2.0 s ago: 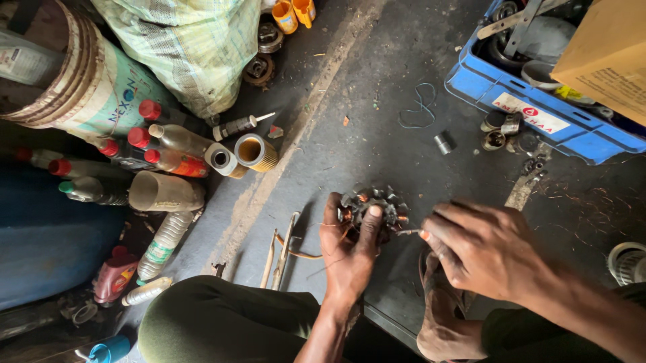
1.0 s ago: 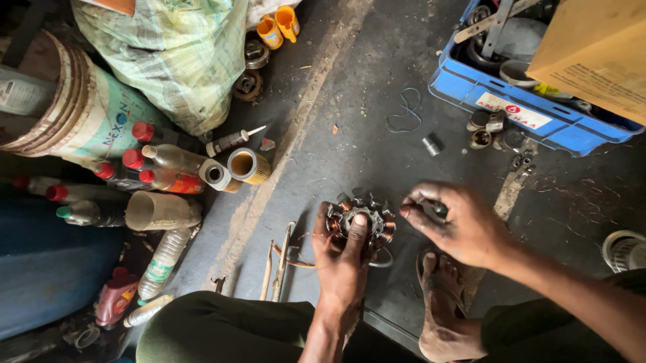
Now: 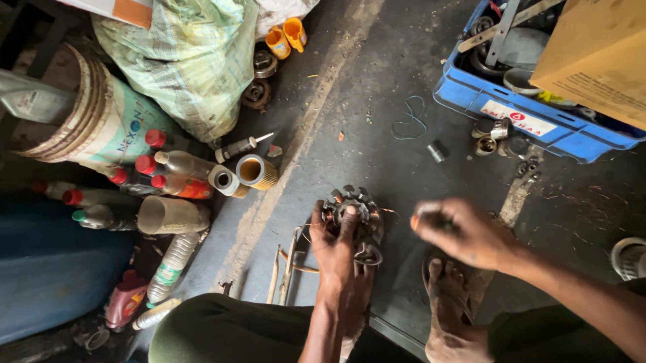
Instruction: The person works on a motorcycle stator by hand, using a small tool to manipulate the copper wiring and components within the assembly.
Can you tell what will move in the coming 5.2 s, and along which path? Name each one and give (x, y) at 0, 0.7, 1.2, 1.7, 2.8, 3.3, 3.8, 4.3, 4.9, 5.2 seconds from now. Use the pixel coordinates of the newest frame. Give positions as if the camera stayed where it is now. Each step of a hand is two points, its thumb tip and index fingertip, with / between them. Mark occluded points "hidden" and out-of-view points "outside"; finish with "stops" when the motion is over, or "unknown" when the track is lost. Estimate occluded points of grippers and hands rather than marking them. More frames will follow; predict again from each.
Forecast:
motorcycle stator with copper coils: (351, 214) (359, 225) (360, 231) (357, 218) (329, 215) (354, 214) (361, 211) (363, 219) (364, 214) (369, 215)
small screwdriver: (440, 222) (433, 206) (429, 218) (426, 236) hidden (398, 213) (404, 211) (403, 218) (429, 234) (422, 238)
left hand: (352, 211)/(330, 197) (359, 224)/(330, 204) (363, 225)/(343, 200) (357, 215)/(331, 201) (329, 212)/(315, 195) (354, 209)/(336, 193) (361, 210)/(335, 195) (365, 212)/(351, 196) (368, 210)/(346, 196) (375, 213)/(351, 205)
right hand: (410, 229)/(420, 236) (413, 223)/(412, 225) (405, 235)/(401, 233) (418, 235)/(413, 236) (534, 154)/(560, 134) (409, 220)/(409, 218) (437, 231)/(421, 205) (428, 230)/(415, 218) (401, 226)/(397, 214) (404, 228)/(405, 216)

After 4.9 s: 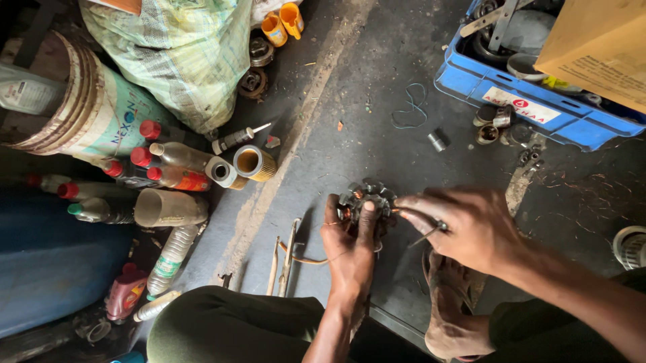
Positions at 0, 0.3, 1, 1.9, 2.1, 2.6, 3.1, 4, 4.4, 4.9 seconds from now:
motorcycle stator with copper coils: (366, 207) (372, 208) (369, 216) (371, 224) (373, 218) (379, 217) (382, 221) (366, 212) (374, 218) (363, 207)
small screwdriver: (434, 229) (426, 233) (439, 215) (445, 201) (448, 203) (450, 207) (456, 199) (467, 211) (491, 196) (481, 252)
thin copper wire strand: hidden hidden hidden hidden hidden (415, 212) (422, 215) (424, 212) (437, 208) (424, 228)
left hand: (371, 203)/(349, 188) (379, 207)/(353, 198) (377, 216)/(362, 215) (384, 224)/(370, 219) (380, 219)/(363, 210) (386, 218)/(374, 208) (382, 223)/(374, 200) (365, 203)/(364, 191) (379, 212)/(370, 205) (363, 204)/(340, 185)
right hand: (406, 220)/(402, 207) (408, 222)/(409, 209) (407, 220)/(410, 218) (410, 220)/(408, 224) (416, 219)/(413, 216) (423, 222)/(421, 219) (429, 218)/(440, 223) (445, 228)/(446, 225) (468, 217)/(465, 213) (453, 257)/(449, 249)

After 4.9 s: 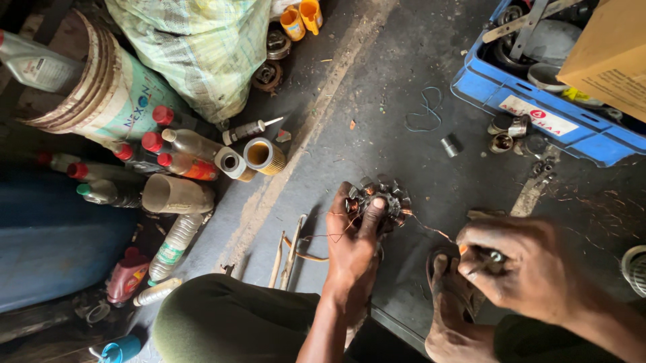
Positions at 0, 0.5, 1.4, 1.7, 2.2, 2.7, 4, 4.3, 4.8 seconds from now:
motorcycle stator with copper coils: (378, 206) (364, 211) (364, 217) (396, 253) (443, 308) (432, 293) (408, 223) (400, 219) (408, 226)
small screwdriver: (495, 258) (504, 228) (497, 248) (484, 249) (523, 258) (535, 259) (487, 224) (475, 239) (515, 226)
thin copper wire strand: (437, 231) (439, 218) (429, 239) hidden hidden hidden (445, 220) (441, 225) (458, 215)
left hand: (378, 202)/(354, 182) (366, 204)/(363, 190) (366, 216)/(351, 208) (402, 273)/(393, 248) (441, 322)/(440, 303) (428, 276)/(412, 235) (429, 256)/(397, 189) (420, 246)/(379, 184) (429, 253)/(391, 189)
right hand: (465, 261)/(461, 253) (479, 236)/(470, 223) (461, 264)/(445, 225) (444, 263)/(435, 247) (474, 275)/(471, 270) (479, 276)/(483, 274) (474, 215)/(457, 211) (469, 237)/(460, 230) (497, 219)/(473, 206)

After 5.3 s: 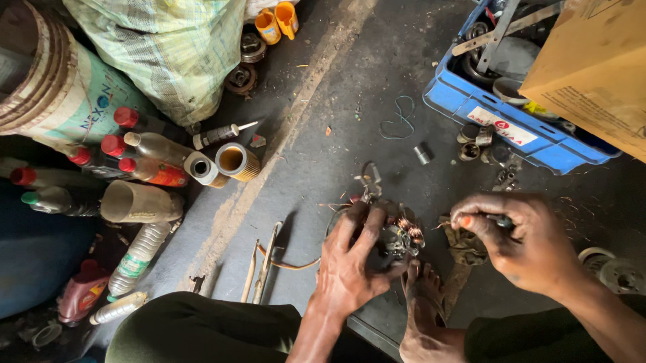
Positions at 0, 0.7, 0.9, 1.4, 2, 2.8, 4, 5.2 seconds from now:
motorcycle stator with copper coils: (392, 235) (392, 231) (391, 231) (388, 230) (389, 233) (393, 238) (379, 232) (381, 233)
small screwdriver: (500, 222) (478, 270) (447, 291) (429, 275) (434, 231) (429, 230) (468, 235) (457, 231)
thin copper wire strand: (438, 225) hidden hidden hidden hidden hidden hidden (401, 297)
left hand: (402, 266)/(382, 203) (403, 265)/(379, 198) (401, 263)/(378, 200) (393, 259)/(372, 201) (408, 251)/(370, 199) (409, 258)/(373, 203) (403, 260)/(379, 214) (414, 259)/(367, 201)
right hand: (465, 219)/(456, 216) (455, 264)/(440, 258) (451, 284)/(427, 266) (411, 280)/(404, 251) (465, 249)/(443, 223) (466, 255)/(440, 225) (424, 242)/(420, 224) (435, 234)/(435, 229)

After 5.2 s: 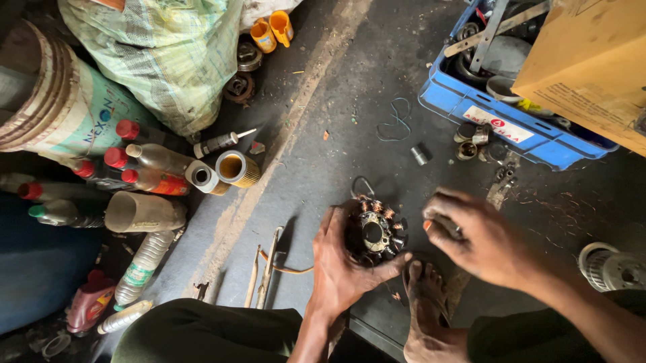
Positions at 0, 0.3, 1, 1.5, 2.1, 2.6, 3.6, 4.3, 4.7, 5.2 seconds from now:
motorcycle stator with copper coils: (374, 233) (369, 230) (367, 227) (376, 230) (382, 239) (376, 236) (369, 228) (364, 226) (362, 224) (373, 229)
small screwdriver: (452, 228) (458, 231) (440, 227) (461, 215) (448, 216) (476, 208) (461, 201) (488, 185) (462, 198) (445, 214)
thin copper wire strand: (397, 295) (417, 287) (402, 292) (409, 253) (408, 305) (425, 216) (412, 202) (414, 206) (409, 232) (402, 262)
left hand: (408, 257)/(361, 201) (398, 253)/(349, 198) (395, 249)/(350, 195) (396, 255)/(357, 197) (407, 268)/(365, 202) (396, 263)/(359, 199) (393, 250)/(350, 198) (382, 250)/(338, 196) (394, 245)/(356, 203) (405, 247)/(363, 208)
right hand: (430, 232)/(430, 227) (436, 247)/(449, 249) (414, 242)/(417, 248) (428, 229)/(432, 230) (439, 222)/(434, 220) (446, 226)/(446, 229) (431, 205)/(426, 200) (453, 213)/(447, 217) (443, 208)/(442, 206) (426, 217)/(407, 199)

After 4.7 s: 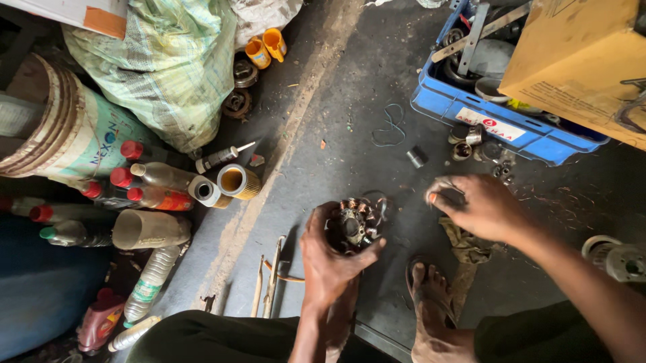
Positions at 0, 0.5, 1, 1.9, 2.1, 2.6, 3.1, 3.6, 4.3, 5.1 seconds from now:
small screwdriver: (452, 198) (435, 213) (416, 231) (451, 235) (466, 201) (445, 205) (443, 206) (441, 206) (449, 199) (471, 180)
thin copper wire strand: (400, 233) (396, 263) (397, 276) (407, 234) (407, 206) (405, 233) (402, 260) (393, 210) (401, 199) (411, 186)
left hand: (383, 245)/(347, 206) (395, 247)/(354, 211) (394, 249)/(348, 203) (384, 239)/(336, 202) (378, 241)/(334, 201) (392, 245)/(355, 211) (394, 242)/(346, 205) (386, 250)/(345, 202) (388, 250)/(346, 207) (381, 246)/(353, 208)
right hand: (434, 208)/(434, 207) (417, 217)/(397, 201) (428, 237)/(405, 221) (435, 242)/(424, 242) (442, 221)/(436, 227) (426, 217)/(416, 203) (414, 227)/(394, 211) (415, 200)/(407, 196) (431, 202)/(425, 203) (447, 185)/(436, 193)

